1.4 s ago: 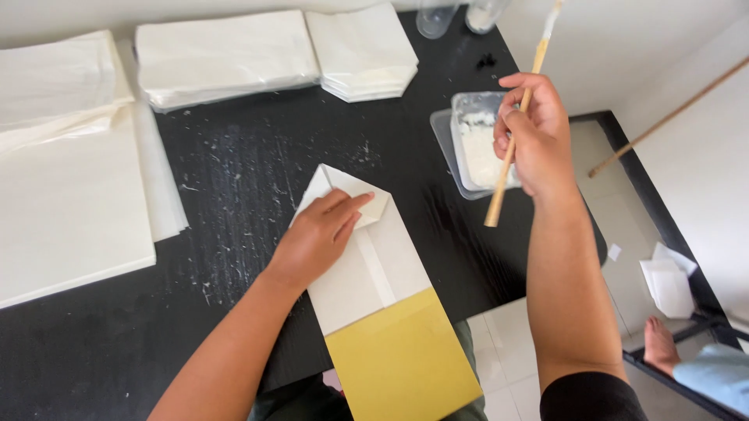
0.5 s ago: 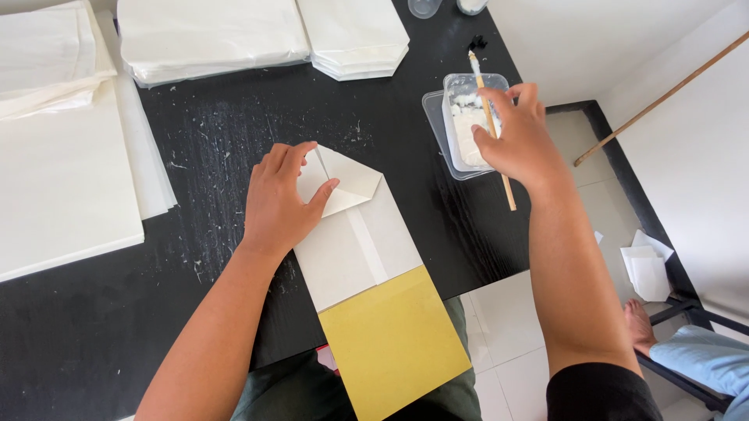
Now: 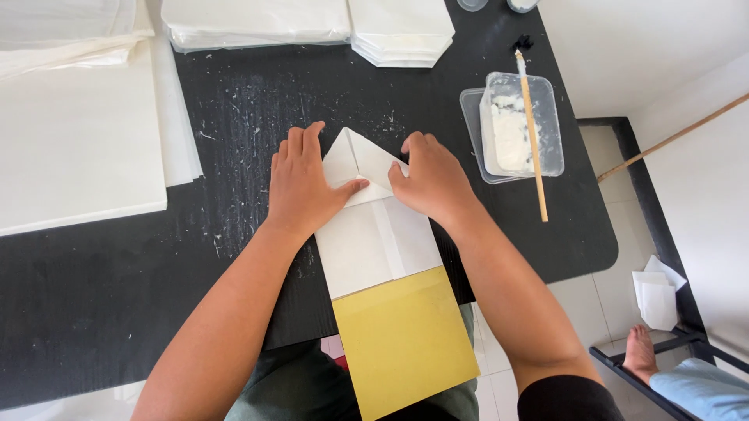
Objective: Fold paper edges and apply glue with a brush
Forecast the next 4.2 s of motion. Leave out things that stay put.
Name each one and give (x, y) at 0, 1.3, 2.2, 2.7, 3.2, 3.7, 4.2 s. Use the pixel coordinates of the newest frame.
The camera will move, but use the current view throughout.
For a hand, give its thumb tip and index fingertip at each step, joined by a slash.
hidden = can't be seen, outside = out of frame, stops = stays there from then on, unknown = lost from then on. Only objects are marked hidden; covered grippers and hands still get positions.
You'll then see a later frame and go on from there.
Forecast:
yellow cardboard template: (399, 325) (413, 322) (414, 326) (413, 324) (405, 318) stops
left hand: (362, 184)/(322, 126) (358, 167)/(334, 118) (352, 165)/(343, 114) (352, 169)/(353, 120) (348, 177)/(368, 140) (362, 173)/(361, 125) (368, 186)/(359, 132)
right hand: (396, 168)/(407, 154) (365, 182)/(389, 162) (357, 193)/(382, 171) (356, 191)/(387, 171) (368, 175)/(401, 159) (389, 166)/(395, 154) (372, 166)/(395, 157)

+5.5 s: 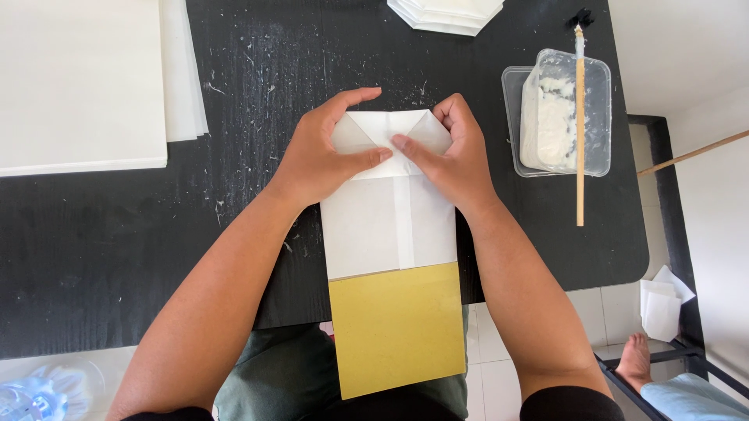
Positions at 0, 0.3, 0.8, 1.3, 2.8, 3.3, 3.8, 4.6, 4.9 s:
left hand: (385, 152)/(378, 87) (381, 145)/(376, 84) (385, 143)/(373, 82) (371, 128)/(375, 79) (349, 109)/(367, 91) (362, 118)/(368, 89) (364, 116)/(367, 82) (347, 113)/(364, 87) (381, 149)/(370, 82)
right hand: (404, 130)/(434, 127) (398, 132)/(434, 126) (419, 118)/(435, 126) (414, 123)/(436, 127) (427, 115)/(438, 127) (419, 124)/(438, 125) (403, 128)/(428, 121) (413, 120)/(418, 123) (411, 126)/(417, 121)

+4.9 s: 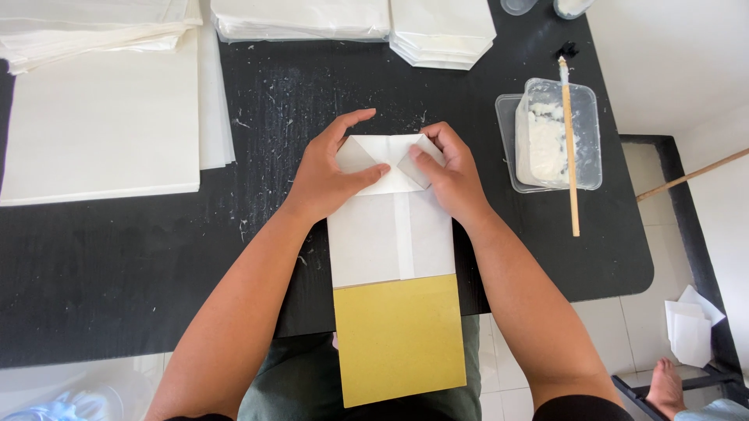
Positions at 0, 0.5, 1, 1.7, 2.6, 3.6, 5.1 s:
white folded paper bag: (391, 210) (386, 203) (394, 226) (457, 77) (453, 143) outside outside
yellow cardboard template: (398, 322) (397, 313) (397, 336) (292, 82) (217, 166) (302, 219) (319, 218)
left hand: (386, 169)/(375, 113) (352, 130)/(362, 107) (379, 168)/(375, 147) (344, 166)/(341, 126) (184, 238)/(185, 219) (311, 341)/(310, 309) (273, 261)/(265, 230)
right hand: (413, 149)/(418, 145) (396, 201)/(410, 123) (414, 160)/(428, 156) (533, 106)/(542, 97) (541, 142)/(540, 154) (469, 39)/(501, 22) (427, 38)/(424, 17)

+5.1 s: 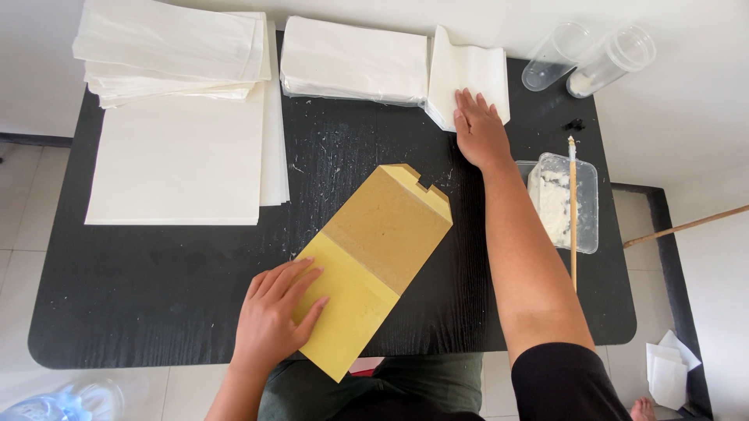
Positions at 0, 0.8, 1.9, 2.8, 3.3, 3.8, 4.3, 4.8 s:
yellow cardboard template: (363, 264) (363, 263) (377, 228) stops
white paper sheet: (178, 154) (178, 154) (149, 165) (137, 176) (142, 176) (76, 164) (35, 138) (16, 124)
left hand: (323, 298)/(318, 272) (330, 292)/(319, 257) (230, 215)/(222, 188) (220, 191)/(219, 186) (232, 198)/(229, 207) (227, 200)/(215, 191) (213, 178)/(195, 153) (181, 179)/(202, 166)
right hand: (459, 113)/(456, 92) (464, 102)/(462, 91) (394, 267)/(391, 244) (393, 264)/(389, 245) (392, 266)/(389, 245) (291, 199)/(277, 173) (215, 134)/(213, 134) (215, 92)/(203, 57)

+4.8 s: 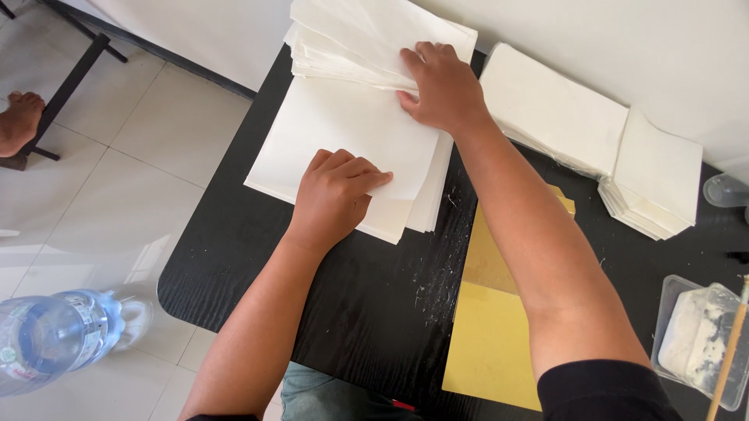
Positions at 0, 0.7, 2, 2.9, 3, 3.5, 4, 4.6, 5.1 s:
yellow cardboard template: (496, 292) (496, 292) (496, 292) (496, 292) (496, 292) (496, 292) (496, 292) (487, 354) (489, 251)
white paper sheet: (349, 131) (355, 127) (565, 327) (625, 348) (601, 313) (596, 278) (595, 283) (582, 287) (595, 273)
left hand: (357, 179)/(388, 177) (370, 164)/(397, 170) (505, 305)/(463, 291) (506, 228)/(493, 244) (502, 211)/(493, 226) (530, 190)/(504, 202) (516, 229)/(542, 214) (495, 223)/(501, 205) (482, 162)/(489, 159)
right hand: (401, 94)/(407, 56) (419, 75)/(414, 49) (640, 321)/(644, 322) (689, 362)/(741, 343) (630, 341)/(661, 315) (611, 320)/(594, 290) (599, 317)/(600, 291) (591, 316)/(594, 291) (593, 318)/(597, 290)

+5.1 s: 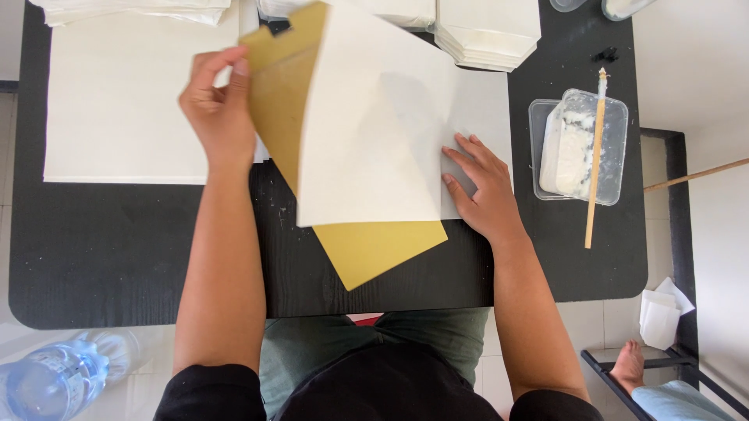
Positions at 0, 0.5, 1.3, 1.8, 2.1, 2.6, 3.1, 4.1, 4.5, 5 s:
yellow cardboard template: (307, 152) (239, 189) (370, 191) (384, 198) (385, 201) (389, 202) (398, 204) stops
white paper sheet: (404, 131) (404, 140) (406, 71) stops
left hand: (242, 59)/(246, 53) (203, 66)/(178, 46) (326, 87)/(333, 66) (366, 98)/(367, 99) (368, 102)/(366, 103) (371, 103)/(369, 104) (379, 106)/(377, 108) (375, 110)/(379, 110) (378, 113)/(380, 108) (387, 124)/(389, 100)
right hand: (447, 177)/(444, 150) (448, 177)/(443, 151) (449, 158)/(456, 121) (447, 143)/(446, 106) (458, 142)/(451, 113) (459, 142)/(452, 119) (465, 134)/(456, 112) (457, 136)/(454, 113) stops

